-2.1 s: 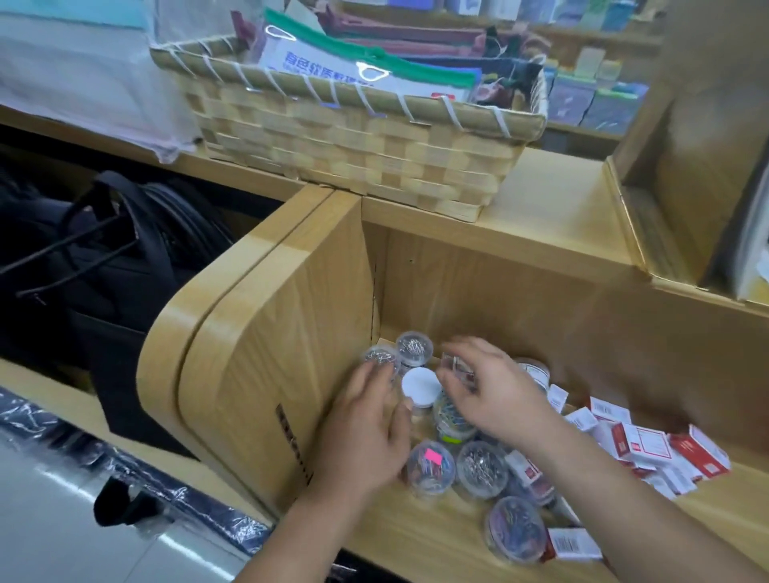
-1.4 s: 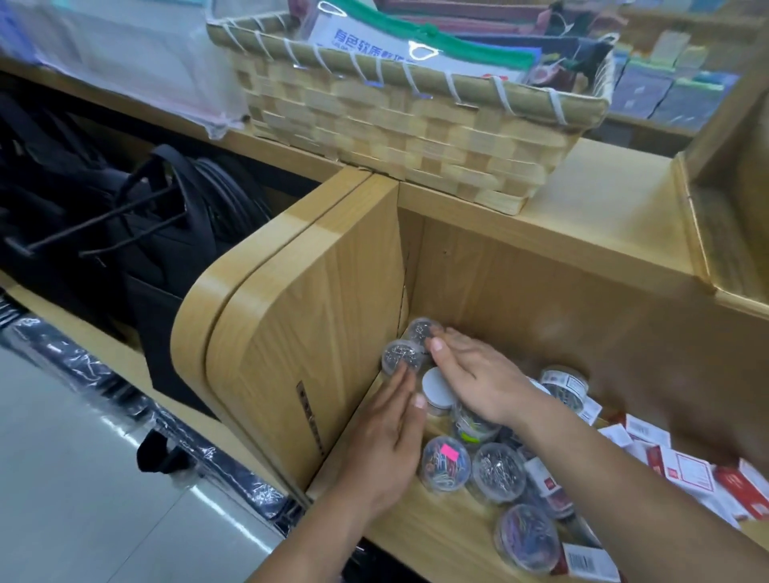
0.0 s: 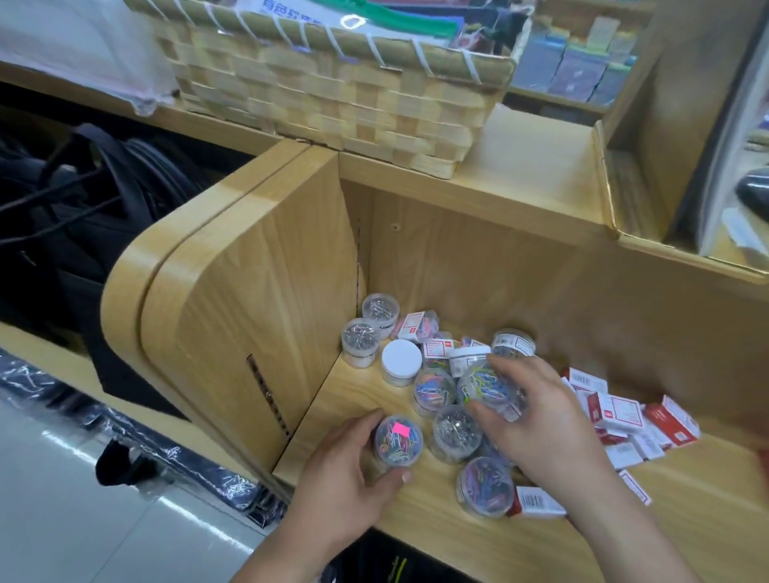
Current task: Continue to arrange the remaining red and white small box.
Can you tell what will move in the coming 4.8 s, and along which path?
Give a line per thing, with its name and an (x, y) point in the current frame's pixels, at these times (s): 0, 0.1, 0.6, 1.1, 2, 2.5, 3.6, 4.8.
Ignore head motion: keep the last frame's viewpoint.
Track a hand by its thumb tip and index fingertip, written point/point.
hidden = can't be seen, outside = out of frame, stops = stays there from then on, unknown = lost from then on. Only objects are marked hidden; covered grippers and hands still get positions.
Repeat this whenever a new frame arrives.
colored paper clip tub with pink sticker: (398, 441) (408, 444) (415, 439) (415, 439) (420, 438) (410, 435) stops
colored paper clip tub with green sticker: (487, 388) (501, 392) (540, 394) (529, 390) (587, 409) stops
tub with plain white lid: (401, 361) (401, 361) (401, 361) (401, 361) (401, 361) (426, 363) (427, 368) (418, 338)
white-lidded tub with pink sticker: (470, 359) (470, 359) (470, 359) (470, 359) (479, 363) (484, 365) (652, 411) (476, 342)
clear clip box with red-white label: (502, 436) (502, 436) (502, 436) (502, 436) (502, 436) (502, 436) (571, 428) (512, 430)
left hand: (411, 477)/(395, 415) (421, 476)/(408, 425) (441, 354)/(437, 320) (435, 437)/(410, 368) (446, 468)/(440, 390) (431, 362)/(425, 338) (582, 456)/(579, 421) (431, 373)/(416, 341)
right hand: (471, 407)/(483, 361) (479, 413)/(495, 367) (516, 411)/(538, 373) (504, 405)/(525, 366) (446, 379)/(447, 344) (483, 396)/(488, 367) (629, 415)/(666, 392) (457, 353)/(473, 326)

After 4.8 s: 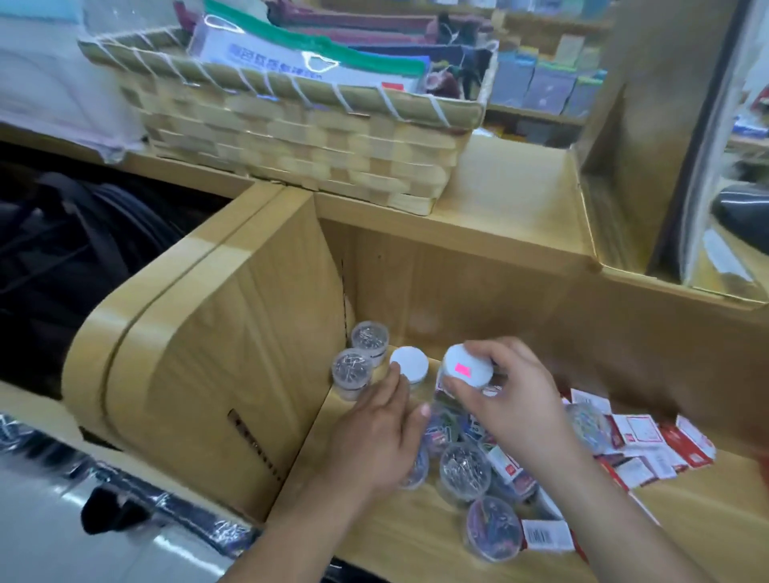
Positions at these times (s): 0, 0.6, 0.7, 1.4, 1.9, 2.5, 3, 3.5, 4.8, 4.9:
white-lidded tub with pink sticker: (466, 368) (408, 348) (409, 347) (405, 342) stops
white-lidded tub with pink sticker: (548, 501) (548, 501) (548, 501) (548, 501) (548, 501) (557, 496) (565, 491) (562, 463) (391, 390) (391, 388)
clear clip box with red-white label: hidden hidden hidden hidden hidden (590, 511) (672, 532) (693, 540) stops
left hand: (423, 403)/(406, 368) (367, 435)/(365, 415) (364, 440)/(362, 419) (417, 499)/(400, 433) (430, 515)/(417, 452) (582, 539)/(600, 496) (597, 528)/(568, 481) (609, 507)/(600, 438) (375, 426)/(372, 404) (376, 426)/(374, 402)
right hand: (447, 381)/(462, 351) (395, 369)/(409, 329) (400, 378)/(410, 330) (470, 413)/(472, 396) (567, 458)/(568, 430) (590, 549)/(611, 492) (678, 553)/(704, 531) (606, 520)/(617, 475) (399, 383)/(408, 375) (402, 381)/(409, 373)

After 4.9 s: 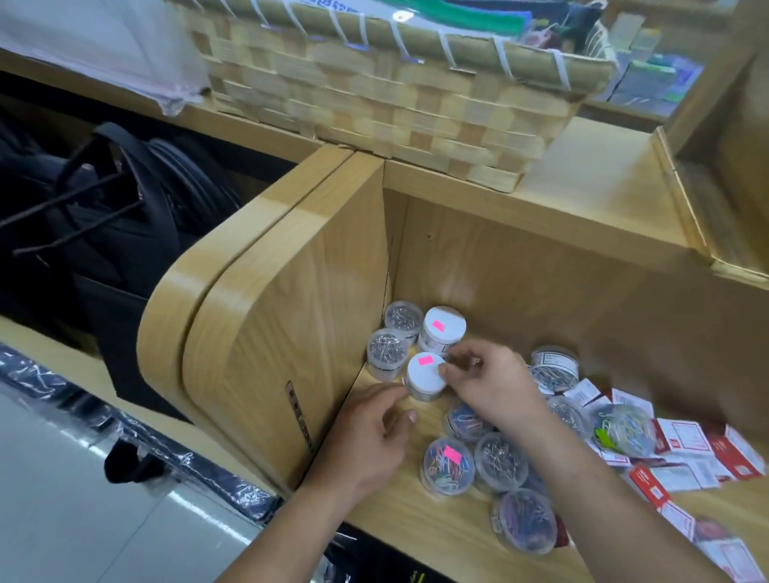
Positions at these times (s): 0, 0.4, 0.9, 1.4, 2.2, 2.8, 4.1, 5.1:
colored paper clip tub with green sticker: (625, 430) (625, 430) (625, 430) (625, 430) (646, 433) (517, 415) (412, 435) (413, 442)
clear clip box with red-white label: (486, 376) (486, 376) (486, 376) (486, 376) (486, 376) (486, 376) (486, 376) (493, 390)
clear clip box with red-white label: (548, 453) (548, 453) (548, 453) (586, 471) (642, 521) stops
left hand: (413, 411)/(410, 386) (453, 476)/(448, 440) (508, 483)/(502, 423) (579, 516)/(548, 434) (470, 512)/(443, 441) (420, 479)/(418, 440) (427, 468)/(411, 408) (422, 468)/(406, 411)
right hand: (441, 368)/(449, 361) (526, 406)/(530, 401) (636, 497)/(639, 481) (645, 528)/(650, 504) (621, 450)/(642, 405) (502, 437)/(523, 393) (488, 452)/(488, 414) (479, 440)/(478, 392)

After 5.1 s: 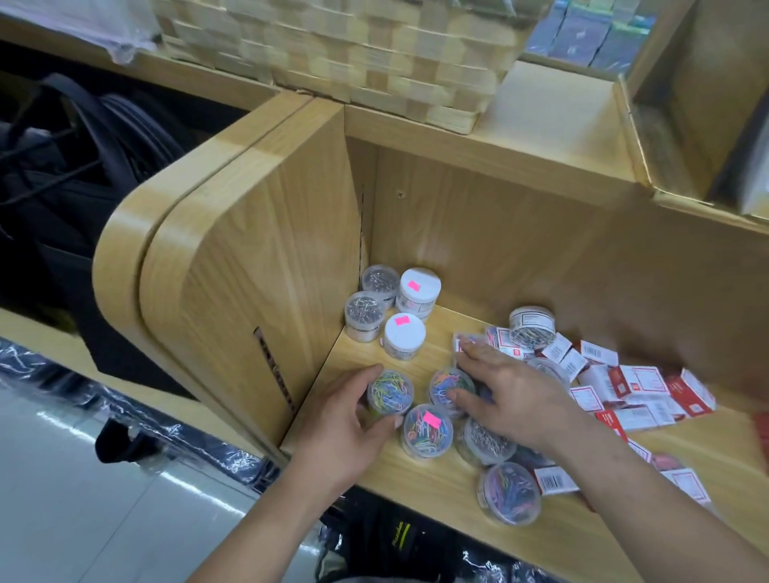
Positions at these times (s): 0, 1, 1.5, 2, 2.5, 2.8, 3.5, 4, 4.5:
colored paper clip tub with pink sticker: (428, 430) (428, 430) (428, 430) (428, 430) (427, 425) (427, 422) (432, 386) (454, 322) (459, 301)
colored paper clip tub with green sticker: (389, 393) (470, 307) (450, 315) stops
clear tub of colored paper clips: (449, 389) (449, 389) (465, 393) (437, 372) (448, 350) stops
clear clip box with red-white label: (467, 345) (477, 356) (477, 356) (470, 354) (529, 354) (555, 361) (585, 360) stops
left hand: (399, 418)/(383, 366) (442, 407)/(426, 368) (471, 408)/(451, 373) (432, 393)/(425, 373) (474, 398)/(453, 366) (447, 415)/(438, 375) (444, 413)/(426, 366) (465, 345)/(447, 301) (419, 359)/(422, 330)
right hand: (452, 389)/(453, 347) (460, 319)/(479, 311) (444, 328)/(462, 316) (461, 372)/(464, 341) (500, 371)/(521, 329) (523, 370)/(552, 338) (512, 404)/(517, 389) (482, 335)/(485, 325) (447, 317)/(460, 311)

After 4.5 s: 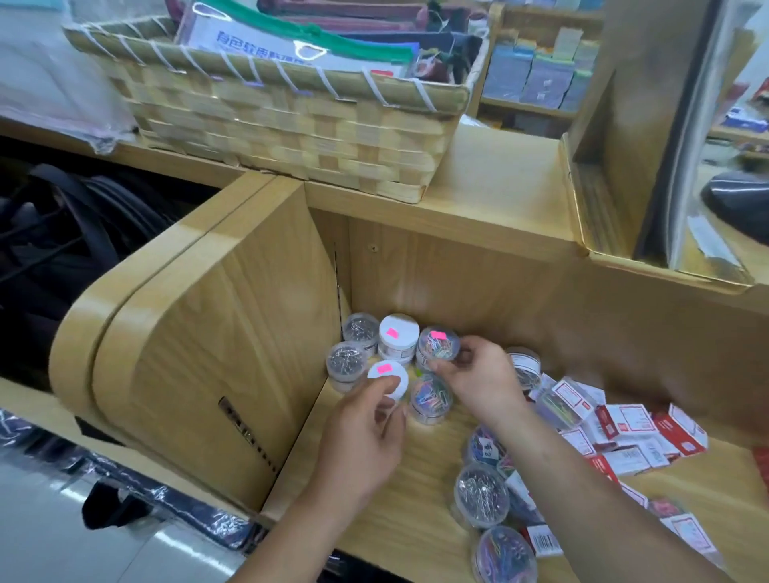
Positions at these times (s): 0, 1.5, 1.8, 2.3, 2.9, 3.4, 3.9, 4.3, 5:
tub of pink and blue paper clips: (505, 558) (505, 558) (507, 560) (465, 515) (441, 387) (435, 383) stops
clear tub of colored paper clips: (538, 501) (538, 501) (538, 501) (528, 498) (533, 438) (472, 418) (446, 428) (428, 441) (418, 435)
colored paper clip tub with white label: (488, 447) (488, 447) (488, 447) (488, 447) (488, 447) hidden hidden hidden (487, 432)
clear tub of silver paper clips: (481, 495) (468, 484) (462, 504) stops
clear clip box with red-white label: (521, 494) (618, 498) (623, 500) hidden hidden hidden (569, 481) stops
left hand: (399, 410)/(400, 381) (469, 515)/(457, 444) outside/(514, 545) (483, 560)/(471, 506) (452, 409)/(438, 371) (399, 440)/(412, 404) (475, 554)/(449, 475) (411, 480)/(396, 430) (420, 470)/(407, 425)
right hand: (428, 363)/(441, 356) (586, 502)/(607, 463) (588, 496)/(604, 471) (509, 517)/(528, 482) (511, 460)/(538, 427) (453, 435)/(472, 396) (429, 450)/(448, 412) (436, 447)/(441, 428) (472, 450)/(478, 415)

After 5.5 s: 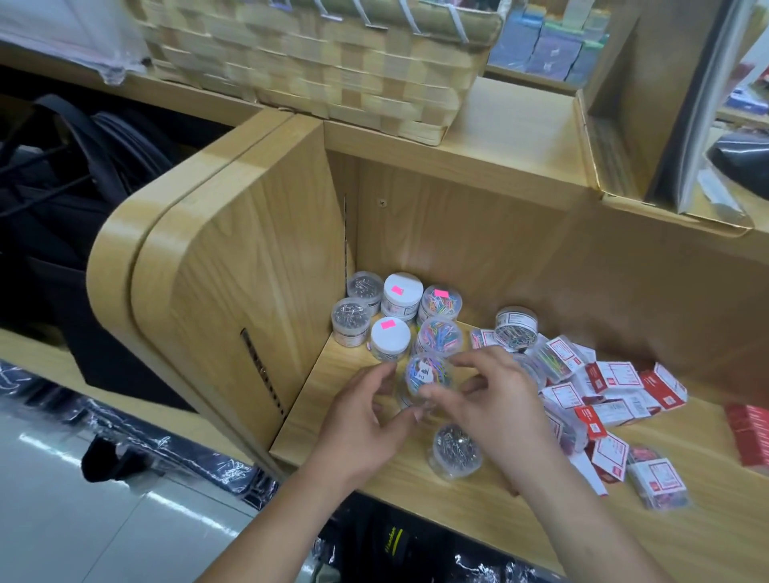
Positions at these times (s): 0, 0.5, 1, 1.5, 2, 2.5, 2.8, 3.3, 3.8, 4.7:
clear tub of silver paper clips: (457, 450) (457, 450) (478, 448) (541, 425) (535, 418) (546, 418) (549, 426) (542, 428) stops
pin tub with white label and lid: (515, 328) (515, 328) (515, 328) (515, 328) (515, 328) (515, 328) (515, 328) (535, 339) (554, 351) (561, 360)
clear clip box with red-white label: (558, 358) (558, 358) (558, 358) (558, 358) (554, 357) (601, 370) (597, 386) (618, 371) hidden hidden
clear clip box with red-white label: (564, 428) (564, 428) (564, 428) (564, 428) (562, 408) (591, 425) (592, 441) stops
clear clip box with red-white label: (487, 340) (487, 340) (487, 340) (487, 340) (487, 340) (487, 340) (487, 340) (487, 340) (499, 345) (494, 413)
small red and white barcode box: (529, 477) (529, 477) (529, 477) (529, 477) (529, 477) (568, 454) (577, 459) stops
small red and white box: (588, 472) (588, 472) (588, 472) (588, 472) (595, 481) (603, 504) stops
left hand: (421, 411)/(399, 363) (426, 406)/(416, 355) (473, 488)/(477, 448) (558, 506)/(533, 422) (537, 450)/(527, 363) (564, 443)/(537, 361) (562, 455)/(531, 383) (524, 456)/(485, 399) (522, 363)/(504, 337) (515, 430)/(495, 418)
right hand: (421, 391)/(442, 365) (449, 372)/(429, 345) (543, 381)/(540, 365) (593, 429)/(589, 413) (548, 414)/(538, 350) (592, 439)/(574, 379) (581, 386)/(569, 349) (506, 369)/(505, 357) (561, 362)/(563, 328) (569, 379)/(585, 334)

